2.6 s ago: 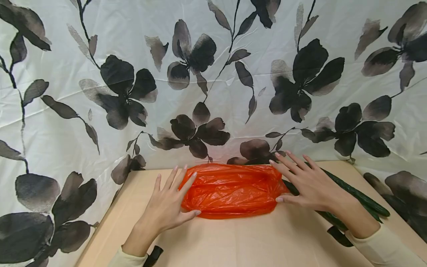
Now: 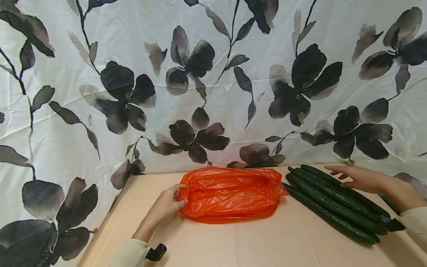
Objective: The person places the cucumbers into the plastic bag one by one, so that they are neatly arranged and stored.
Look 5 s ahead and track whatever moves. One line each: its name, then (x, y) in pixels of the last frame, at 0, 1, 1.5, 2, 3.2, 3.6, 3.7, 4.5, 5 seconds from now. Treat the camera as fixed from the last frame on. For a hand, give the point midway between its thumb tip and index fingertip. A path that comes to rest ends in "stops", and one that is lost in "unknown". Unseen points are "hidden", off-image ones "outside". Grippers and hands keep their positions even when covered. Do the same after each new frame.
small dark green cucumber: (348, 188) (348, 188) (351, 190) (352, 189) (338, 176) (326, 174) (321, 173) (296, 173) (280, 176)
right hand: (331, 177) (347, 190) (350, 191) (350, 190) (339, 175) (329, 174) (324, 175) (296, 176) (283, 179)

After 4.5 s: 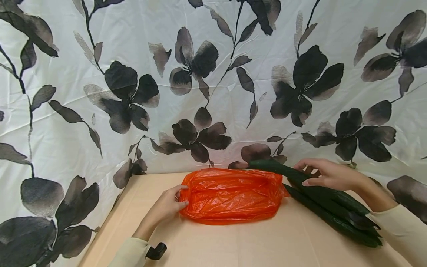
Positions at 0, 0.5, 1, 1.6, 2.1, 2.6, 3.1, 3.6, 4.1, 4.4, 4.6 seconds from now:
small dark green cucumber: (298, 175) (282, 176) (264, 174) (245, 173) (233, 183) (233, 193) (232, 198) (232, 202) (232, 202) (232, 204) (232, 208)
right hand: (298, 178) (285, 181) (269, 178) (251, 177) (239, 187) (239, 195) (237, 200) (236, 205) (234, 204) (234, 207) (235, 210)

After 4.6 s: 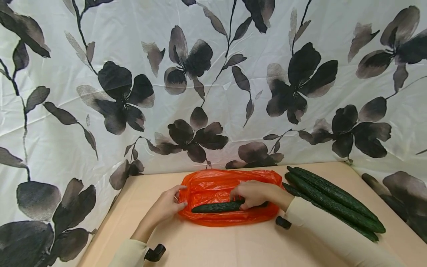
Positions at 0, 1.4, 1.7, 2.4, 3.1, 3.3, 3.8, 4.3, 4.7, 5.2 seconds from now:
right hand: (233, 208) (239, 209) (243, 204) (265, 190) (289, 177) (294, 175) (307, 175) (317, 180) (320, 188) (323, 191)

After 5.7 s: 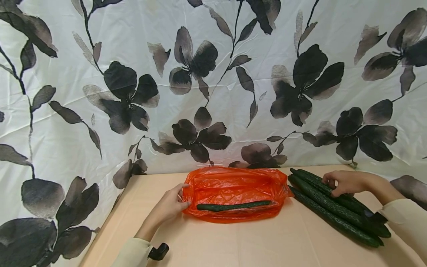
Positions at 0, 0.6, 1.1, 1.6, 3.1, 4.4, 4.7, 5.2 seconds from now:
tapered dark green cucumber: (342, 197) (337, 189) (325, 179) (309, 174) (264, 177) (239, 183) (238, 188) (236, 194)
right hand: (328, 192) (325, 186) (315, 176) (301, 174) (255, 178) (238, 185) (237, 191) (234, 196)

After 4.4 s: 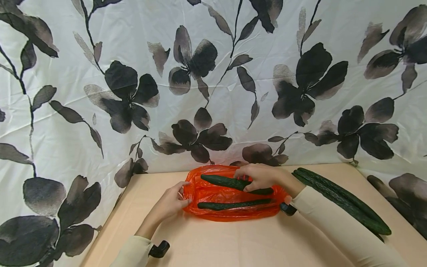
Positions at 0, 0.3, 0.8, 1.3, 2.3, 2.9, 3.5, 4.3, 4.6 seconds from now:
tapered dark green cucumber: (238, 185) (238, 190) (236, 195) stops
right hand: (237, 187) (236, 192) (234, 198) (236, 200) (240, 202) (251, 197) (270, 191) (295, 181) (303, 176)

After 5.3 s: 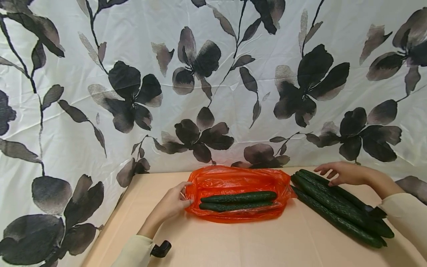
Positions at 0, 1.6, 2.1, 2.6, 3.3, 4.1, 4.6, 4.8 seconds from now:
long dark green cucumber: (350, 197) hidden hidden (352, 198) (342, 185) (312, 177) (293, 176) (286, 176)

